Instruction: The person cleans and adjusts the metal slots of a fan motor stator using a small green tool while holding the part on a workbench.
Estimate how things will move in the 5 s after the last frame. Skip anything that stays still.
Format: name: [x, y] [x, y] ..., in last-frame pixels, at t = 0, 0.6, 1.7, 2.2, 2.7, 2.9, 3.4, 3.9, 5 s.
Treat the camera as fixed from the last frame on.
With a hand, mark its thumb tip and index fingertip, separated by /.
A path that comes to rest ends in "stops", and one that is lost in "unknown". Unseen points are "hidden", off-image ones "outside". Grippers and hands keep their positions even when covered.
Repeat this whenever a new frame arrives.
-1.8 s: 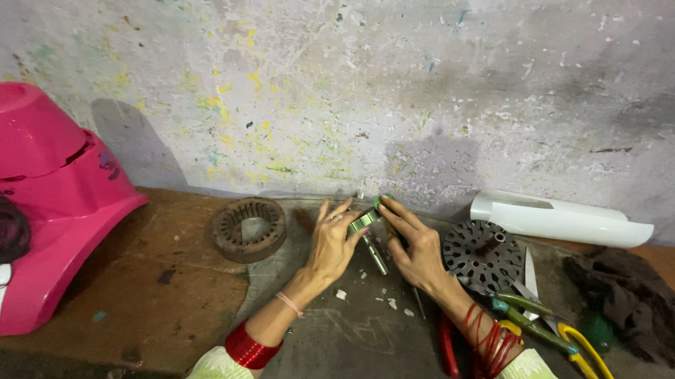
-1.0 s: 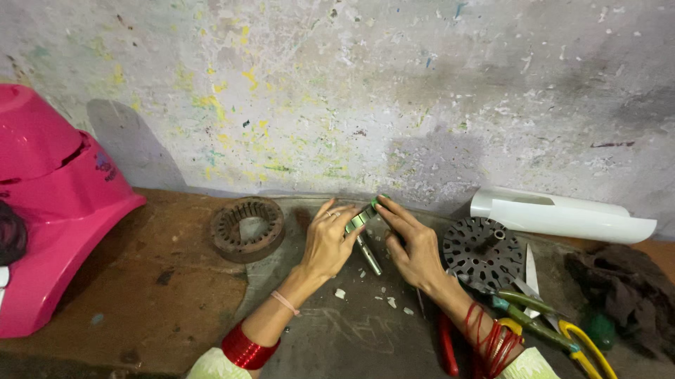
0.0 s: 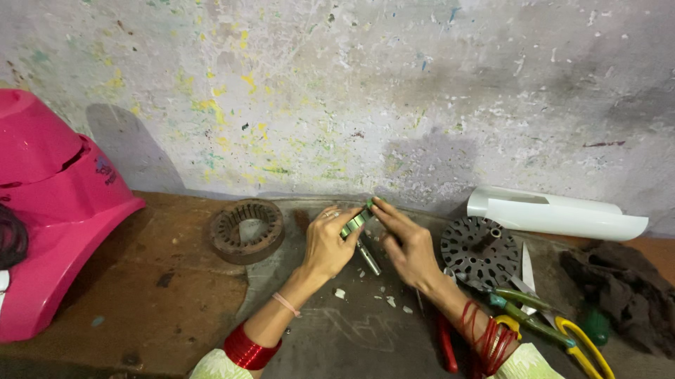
small green cleaning tool: [370, 204] [353, 217] [351, 220] [358, 212] [369, 201] [355, 216] [352, 220] [366, 207] [347, 224]
right hand: [392, 236]/[372, 208] [387, 247]/[358, 221] [384, 246]/[360, 221] [390, 242]/[361, 217] [393, 236]/[373, 206] [386, 247]/[363, 221] [388, 246]/[359, 223] [392, 239]/[370, 210] [383, 251]/[357, 231]

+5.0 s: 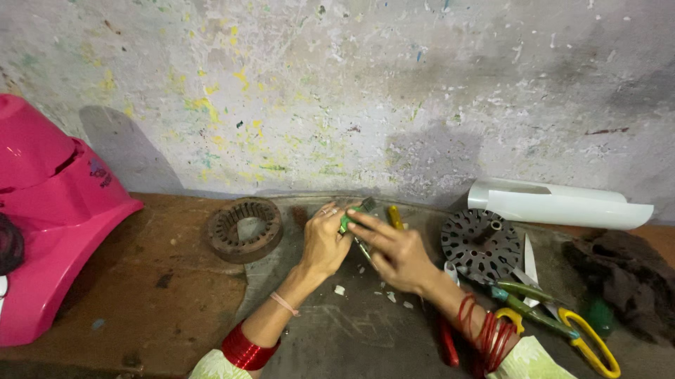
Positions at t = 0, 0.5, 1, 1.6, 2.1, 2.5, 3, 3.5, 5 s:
small green cleaning tool: [345, 220] [352, 215] [375, 198] [377, 198] [374, 199] [361, 206] [362, 204] [359, 207] [354, 210]
left hand: [351, 223]/[359, 204] [355, 224]/[358, 205] [359, 229]/[351, 189] [358, 222]/[349, 205] stops
right hand: [382, 246]/[355, 226] [381, 246]/[356, 221] [398, 226]/[377, 201] [397, 229]/[379, 199] [397, 228]/[379, 200] [387, 236]/[367, 209] [392, 231]/[369, 208] [384, 235]/[365, 209] [383, 242]/[360, 217]

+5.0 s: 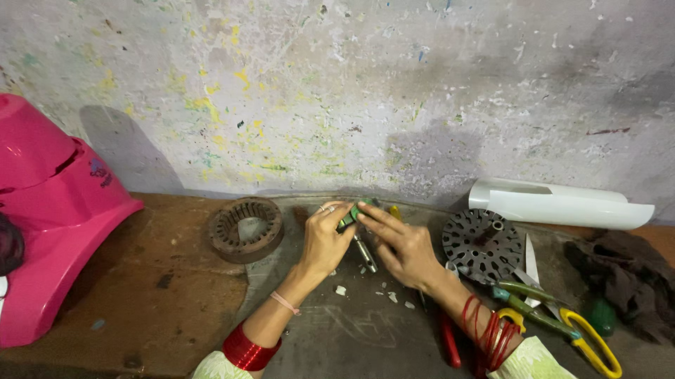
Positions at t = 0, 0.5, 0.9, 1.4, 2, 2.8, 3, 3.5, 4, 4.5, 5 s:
small green cleaning tool: [355, 211] [361, 206] [364, 204] [366, 201] [379, 198] [372, 197] [360, 207] [368, 202] [374, 199] [360, 207] [356, 212]
right hand: [384, 242]/[362, 218] [391, 237]/[367, 210] [390, 238]/[370, 209] [393, 231]/[373, 203] [394, 226]/[378, 196] [393, 230]/[375, 201] [386, 238]/[368, 212] [393, 233]/[372, 206] [390, 226]/[372, 200] [385, 236]/[363, 211] [386, 244]/[358, 219]

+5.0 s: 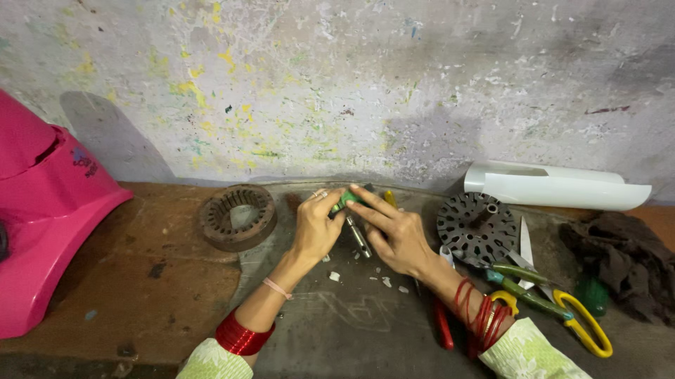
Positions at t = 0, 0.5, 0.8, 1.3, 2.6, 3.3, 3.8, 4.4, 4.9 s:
small green cleaning tool: [348, 197] [358, 187] [347, 198] [369, 182] [356, 189] [347, 197] [350, 194] [362, 184] [370, 183]
right hand: [379, 229]/[350, 204] [382, 219]/[360, 188] [379, 229]/[350, 204] [389, 217]/[369, 184] [381, 227]/[361, 191] [377, 231]/[352, 201] [381, 232]/[357, 201] [388, 223]/[364, 188] [390, 219]/[373, 182]

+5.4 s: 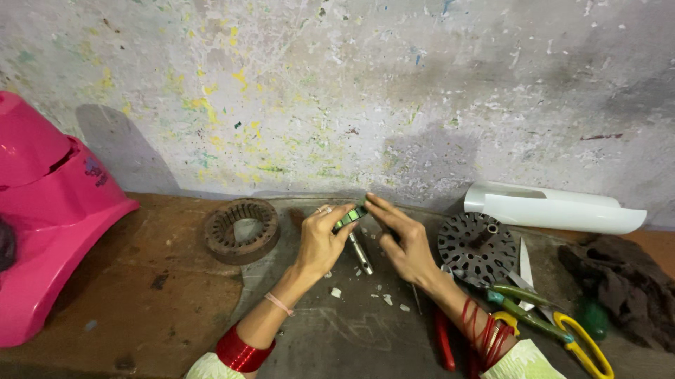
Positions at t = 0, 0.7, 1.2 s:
small green cleaning tool: [367, 199] [356, 206] [348, 217]
right hand: [391, 237]/[369, 202] [385, 244]/[360, 208] [380, 251]/[353, 221]

